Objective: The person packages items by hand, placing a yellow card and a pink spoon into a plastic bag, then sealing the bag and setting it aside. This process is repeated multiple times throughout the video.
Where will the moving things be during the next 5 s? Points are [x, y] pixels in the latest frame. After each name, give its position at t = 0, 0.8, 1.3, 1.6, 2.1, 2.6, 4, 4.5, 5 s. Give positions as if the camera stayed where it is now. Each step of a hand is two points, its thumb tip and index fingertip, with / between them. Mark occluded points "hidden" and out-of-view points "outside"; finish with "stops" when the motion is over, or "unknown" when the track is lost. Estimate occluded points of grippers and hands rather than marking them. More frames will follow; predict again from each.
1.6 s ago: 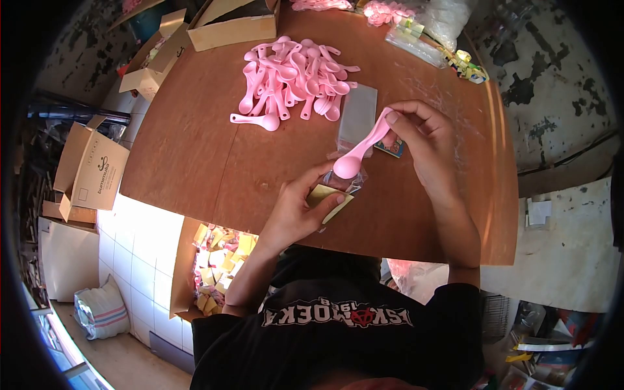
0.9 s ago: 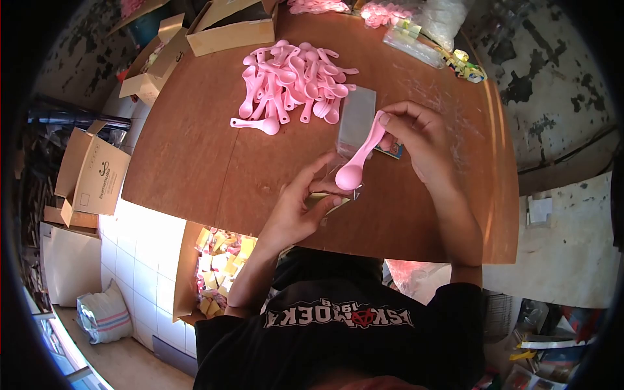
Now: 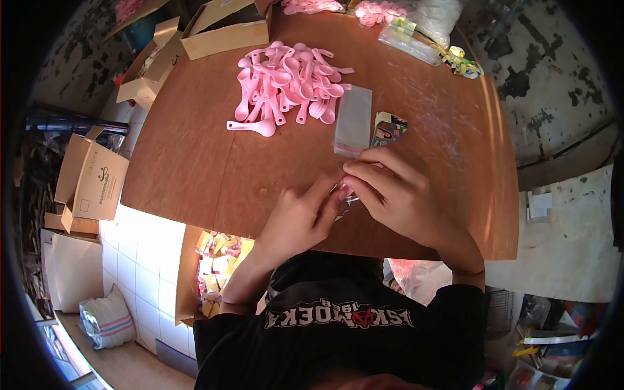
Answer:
pink plastic spoon: [346, 190] [349, 199] [358, 201] [359, 207] [314, 183] [352, 173] [330, 174] stops
clear plastic bag with yellow card: [342, 203] [343, 218] [353, 218] [352, 225] [322, 204] [353, 190] [338, 192] stops
left hand: [338, 192]/[343, 175] [338, 203]/[346, 180] [339, 212]/[348, 191] [340, 216]/[356, 196] [302, 188]/[294, 154] [346, 178]/[338, 145] [326, 171]/[331, 159] [319, 173]/[328, 165] [326, 182]/[333, 168]
right hand: [354, 182]/[354, 170] [407, 178]/[410, 172] [372, 191]/[370, 182] [376, 196]/[376, 192] [443, 111]/[436, 104] [371, 173]/[366, 148] [358, 169]/[352, 160] [363, 174]/[356, 170] [362, 185]/[356, 178]

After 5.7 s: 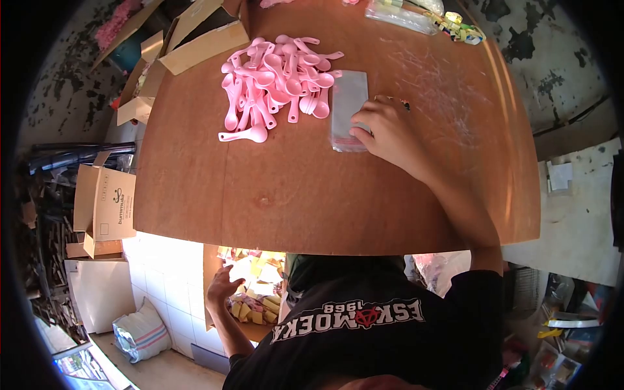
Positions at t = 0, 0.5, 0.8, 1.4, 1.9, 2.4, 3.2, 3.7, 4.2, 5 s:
clear plastic bag: [348, 112] [346, 119] [355, 166] [338, 180] [322, 168] [344, 198] [344, 209] [298, 219] [289, 215] [322, 204]
yellow card with printed front: hidden hidden [388, 121] [387, 120] [388, 121] [369, 150] [309, 214] [281, 243] [269, 238] [315, 223]
pink plastic spoon: hidden hidden hidden hidden hidden hidden hidden hidden [321, 117] [369, 140]
left hand: [243, 281]/[230, 265] [296, 229]/[304, 211] [317, 189]/[340, 148] [327, 185]/[328, 170] [312, 166]/[315, 159] [343, 185]/[346, 180] [343, 218]/[340, 195] [303, 227]/[294, 205] [295, 226]/[285, 200] [329, 206]/[320, 177]
right hand: [358, 127]/[358, 123] [360, 133]/[363, 133] [366, 173]/[370, 172] [381, 146]/[381, 138] [403, 133]/[400, 127] [410, 124]/[406, 118] [354, 225]/[340, 214] [305, 117]/[300, 100] [324, 131]/[311, 96] [379, 149]/[362, 120]

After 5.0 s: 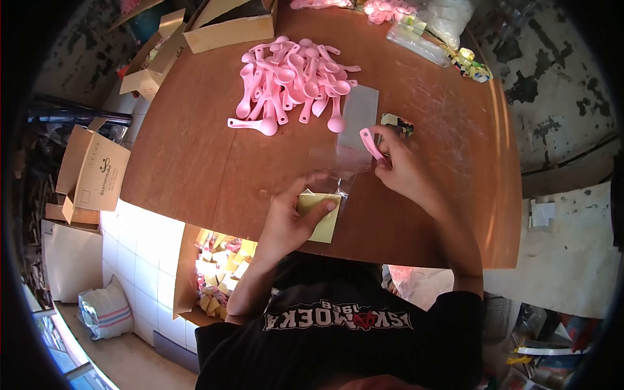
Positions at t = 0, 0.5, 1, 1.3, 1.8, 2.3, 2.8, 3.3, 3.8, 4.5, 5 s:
clear plastic bag: [324, 202] [340, 201] [334, 195] [338, 197] [361, 190] [359, 198] [360, 202] [359, 229] [331, 196] [355, 173] [350, 190]
yellow card with printed front: [320, 216] [335, 216] [330, 211] [336, 208] [355, 209] [360, 209] [365, 221] [352, 242] [329, 217] [357, 180] [351, 198]
pink plastic spoon: [375, 151] [388, 131] [392, 129] [378, 144] [400, 133] [358, 173] [362, 202] [357, 225] [322, 184] [353, 171] [334, 175]
left hand: [331, 205]/[326, 177] [348, 204]/[342, 173] [346, 201]/[334, 158] [350, 196]/[345, 164] [356, 194]/[358, 186] [359, 184]/[358, 163] [361, 204]/[362, 172] [352, 231]/[355, 199] [325, 194]/[319, 166] [358, 198]/[342, 144] [347, 181]/[342, 156]
right hand: [383, 160]/[373, 132] [389, 131]/[388, 111] [395, 124]/[390, 109] [376, 144]/[372, 123] [400, 133]/[425, 92] [375, 169]/[375, 158] [382, 183]/[379, 171] [417, 215]/[432, 206] [462, 128]/[467, 113] [369, 169]/[368, 162] [370, 179]/[364, 164]

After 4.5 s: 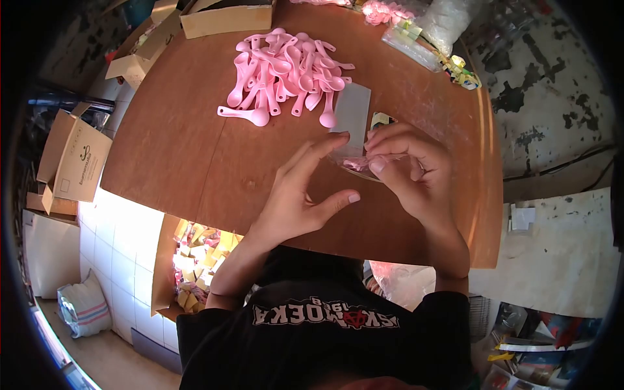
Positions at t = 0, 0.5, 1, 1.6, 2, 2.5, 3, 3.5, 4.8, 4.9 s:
clear plastic bag: [359, 166] [347, 184] [351, 191] [350, 200] [350, 199] [195, 274] hidden hidden hidden hidden
yellow card with printed front: [361, 174] [347, 192] [350, 200] [349, 206] [349, 203] [195, 275] hidden hidden hidden hidden
pink plastic spoon: [357, 164] [332, 168] [336, 166] hidden hidden hidden hidden hidden hidden hidden
clear plastic bag: hidden hidden hidden hidden hidden [360, 122] [351, 123] [339, 190] [350, 200] [342, 205]
yellow card with printed front: [381, 123] [381, 123] [381, 123] [381, 123] [381, 123] [381, 123] [381, 123] [387, 135] [370, 158] [366, 169]
left hand: [357, 192]/[346, 137] [344, 175]/[340, 150] [330, 166]/[338, 154] [323, 172]/[335, 166] [332, 190]/[332, 171] [190, 272]/[184, 249] [271, 242]/[278, 221] [333, 195]/[333, 188] [344, 193]/[352, 181] [339, 195]/[345, 186]
right hand: [373, 163]/[372, 156] [368, 173]/[362, 159] [374, 166]/[370, 156] [380, 174]/[371, 172] [372, 189]/[368, 172] [383, 166]/[381, 154] [358, 147]/[360, 145] [385, 156]/[387, 147] [401, 146]/[397, 137] [393, 156]/[390, 146]

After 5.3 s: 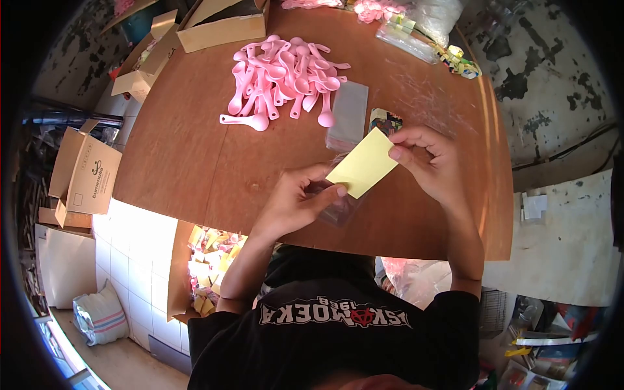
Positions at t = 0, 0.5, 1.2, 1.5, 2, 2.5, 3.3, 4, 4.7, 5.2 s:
clear plastic bag: [337, 202] [337, 191] [333, 136] stops
yellow card with printed front: [364, 164] [337, 200] [334, 128] stops
clear plastic bag: hidden hidden [288, 163] [259, 165] [323, 164] [325, 177] [346, 182] [344, 171] [285, 191] [268, 193]
yellow card with printed front: hidden [385, 128] [384, 131] [386, 136] [368, 128] [345, 152] [345, 189] [307, 201] [274, 212] [255, 215]
left hand: [341, 190]/[346, 182] [337, 183]/[342, 165] [268, 164]/[274, 153] [239, 158]/[246, 145] [319, 164]/[323, 155] [334, 172]/[337, 165] [353, 173]/[355, 153] [358, 155]/[362, 141] [292, 191]/[289, 171] [277, 194]/[271, 175]
right hand: [392, 150]/[391, 140] [358, 185]/[352, 173] [383, 156]/[382, 142] [393, 151]/[391, 140] [406, 117]/[404, 112] [370, 136]/[369, 129] [366, 184]/[352, 174] [347, 175]/[340, 158] [347, 86]/[339, 78] [337, 68]/[334, 64]

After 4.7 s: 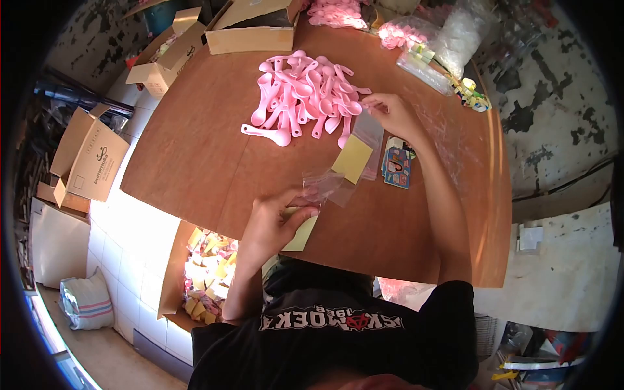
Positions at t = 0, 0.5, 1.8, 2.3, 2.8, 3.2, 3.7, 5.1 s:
clear plastic bag: [307, 210] [291, 209] [349, 213] [350, 193] [362, 182] [371, 185] [357, 211] [345, 192]
yellow card with printed front: [299, 229] [284, 231] [343, 229] [350, 206] [350, 211] [350, 217] [350, 224] hidden
pink plastic spoon: [359, 92] [353, 87] [393, 157] [391, 161] [396, 173] [386, 182] [365, 206] [344, 189]
left hand: [314, 210]/[313, 191] [299, 211]/[296, 193] [361, 208]/[363, 190] [358, 193]/[361, 184] [373, 192]/[374, 168] [365, 168]/[376, 163] [362, 192]/[364, 179] [340, 172]/[347, 160]
right hand: [370, 113]/[363, 104] [359, 93]/[357, 88] [411, 129]/[400, 131] [408, 135]/[397, 137] [400, 168]/[402, 148] [380, 178]/[388, 160] [373, 184]/[379, 176] [430, 147]/[430, 131]

